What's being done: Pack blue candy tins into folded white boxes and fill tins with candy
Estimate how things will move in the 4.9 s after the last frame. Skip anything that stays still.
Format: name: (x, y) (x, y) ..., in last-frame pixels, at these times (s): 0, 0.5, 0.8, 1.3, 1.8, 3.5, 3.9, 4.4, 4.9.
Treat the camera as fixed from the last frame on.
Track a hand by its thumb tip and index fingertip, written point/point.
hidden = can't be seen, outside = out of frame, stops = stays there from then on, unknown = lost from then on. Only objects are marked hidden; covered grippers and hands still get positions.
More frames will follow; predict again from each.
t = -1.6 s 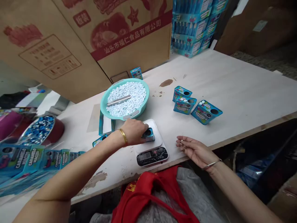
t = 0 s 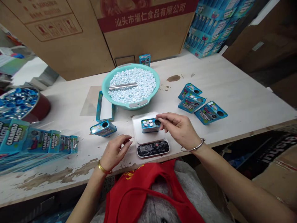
blue candy tin: (150, 125) (150, 125) (150, 125) (152, 124) (152, 125) (106, 139) (105, 131) (96, 125) (96, 125)
blue candy tin: (210, 113) (210, 113) (210, 113) (210, 113) (210, 113) (208, 123) (158, 128) (150, 122) (149, 119)
left hand: (131, 142)/(133, 140) (129, 140)/(130, 135) (139, 137)/(140, 124) (153, 142)/(150, 120) (147, 112)/(149, 103) (106, 142)/(105, 133) (107, 134)/(101, 117) (117, 130)/(112, 114) (126, 130)/(127, 120)
right hand: (159, 119)/(155, 118) (183, 123)/(180, 122) (173, 130)/(173, 121) (158, 130)/(157, 115) (160, 130)/(158, 114) (204, 128)/(207, 122) (160, 132)/(158, 124) (154, 129)/(151, 116) (179, 122)/(177, 118)

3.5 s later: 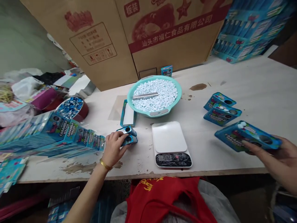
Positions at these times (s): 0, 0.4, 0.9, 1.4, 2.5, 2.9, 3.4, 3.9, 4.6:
blue candy tin: (129, 140) (129, 133) (121, 128) stops
blue candy tin: (246, 138) (180, 136) (172, 130) (171, 126) (171, 126) (165, 122) (170, 131) stops
left hand: (129, 143)/(129, 135) (130, 136)/(126, 121) (139, 134)/(136, 119) (147, 135)/(149, 126) (158, 115)/(160, 104) (164, 127)/(157, 121) (159, 138)/(156, 124) (146, 139)/(147, 135) (148, 145)/(150, 141)
right hand: (241, 144)/(245, 137) (183, 141)/(181, 133) (175, 136)/(173, 123) (206, 132)/(203, 128) (179, 112)/(175, 102) (165, 102)/(165, 101) (159, 101)/(157, 102) (169, 110)/(168, 112) (177, 131)/(174, 130)

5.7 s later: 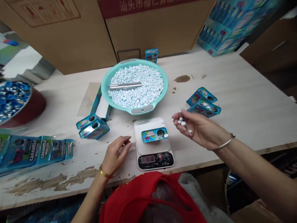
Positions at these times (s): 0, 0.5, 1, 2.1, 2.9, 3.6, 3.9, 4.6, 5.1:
blue candy tin: (155, 135) (155, 135) (155, 135) (155, 135) (155, 135) (100, 139) (98, 135) stops
blue candy tin: (205, 108) (205, 108) (205, 108) (205, 108) (205, 108) (205, 108) (206, 106) (197, 109) (154, 131)
left hand: (130, 144)/(132, 138) (156, 123)/(161, 119) (144, 125)/(146, 124) (127, 136)/(130, 133) (127, 149)/(130, 146) (100, 145)/(100, 134) (99, 141)/(92, 130) (198, 115)/(199, 105) (155, 139)/(155, 127)
right hand: (179, 111)/(174, 119) (175, 117)/(174, 123) (169, 130)/(168, 137) (171, 125)/(169, 123) (166, 133)/(163, 123) (190, 132)/(186, 135) (202, 110)/(217, 106) (202, 121)/(202, 115) (187, 146)/(187, 141)

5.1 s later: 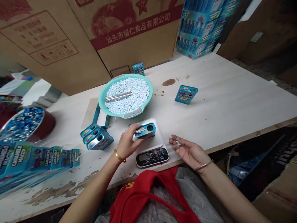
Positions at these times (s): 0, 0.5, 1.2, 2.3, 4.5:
blue candy tin: (145, 131) (147, 131) (147, 131) (147, 131) (103, 150)
left hand: (145, 137)/(144, 127) (122, 144)/(120, 136) (128, 146)/(129, 141) (132, 140)/(133, 133) (104, 154)/(94, 142)
right hand: (176, 140)/(174, 136) (175, 145)/(175, 144) (149, 131)/(146, 130) (167, 133)/(166, 132) unknown

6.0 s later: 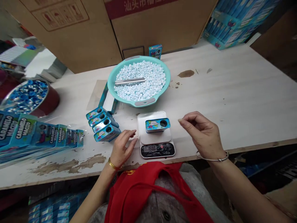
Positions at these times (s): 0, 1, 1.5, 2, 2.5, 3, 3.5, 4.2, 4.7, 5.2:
left hand: (136, 139)/(138, 132) (130, 143)/(133, 139) (132, 143)/(135, 140) (132, 144)/(134, 141) (133, 144)/(135, 141) (133, 143)/(135, 140) (132, 143)/(135, 141) stops
right hand: (178, 121)/(180, 124) (145, 87)/(143, 87) (166, 122)/(162, 124) (170, 116)/(165, 119) (168, 121)/(164, 123) (166, 123)/(163, 128) (169, 113)/(169, 112) (163, 109)/(159, 107) (149, 92)/(150, 90) (153, 88)/(153, 90)

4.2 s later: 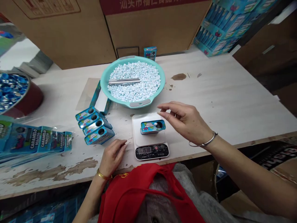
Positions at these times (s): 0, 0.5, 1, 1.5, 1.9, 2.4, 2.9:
left hand: (126, 146)/(129, 143) (125, 147)/(127, 144) (125, 147)/(128, 144) (128, 148)/(130, 144) (132, 151)/(134, 145) (159, 144)/(158, 127) (152, 132)/(156, 122)
right hand: (161, 112)/(156, 110) (144, 93)/(145, 92) (150, 90)/(150, 92) (180, 118)/(174, 112) (185, 133)/(182, 129) (186, 133)/(181, 130) (177, 103)/(173, 102)

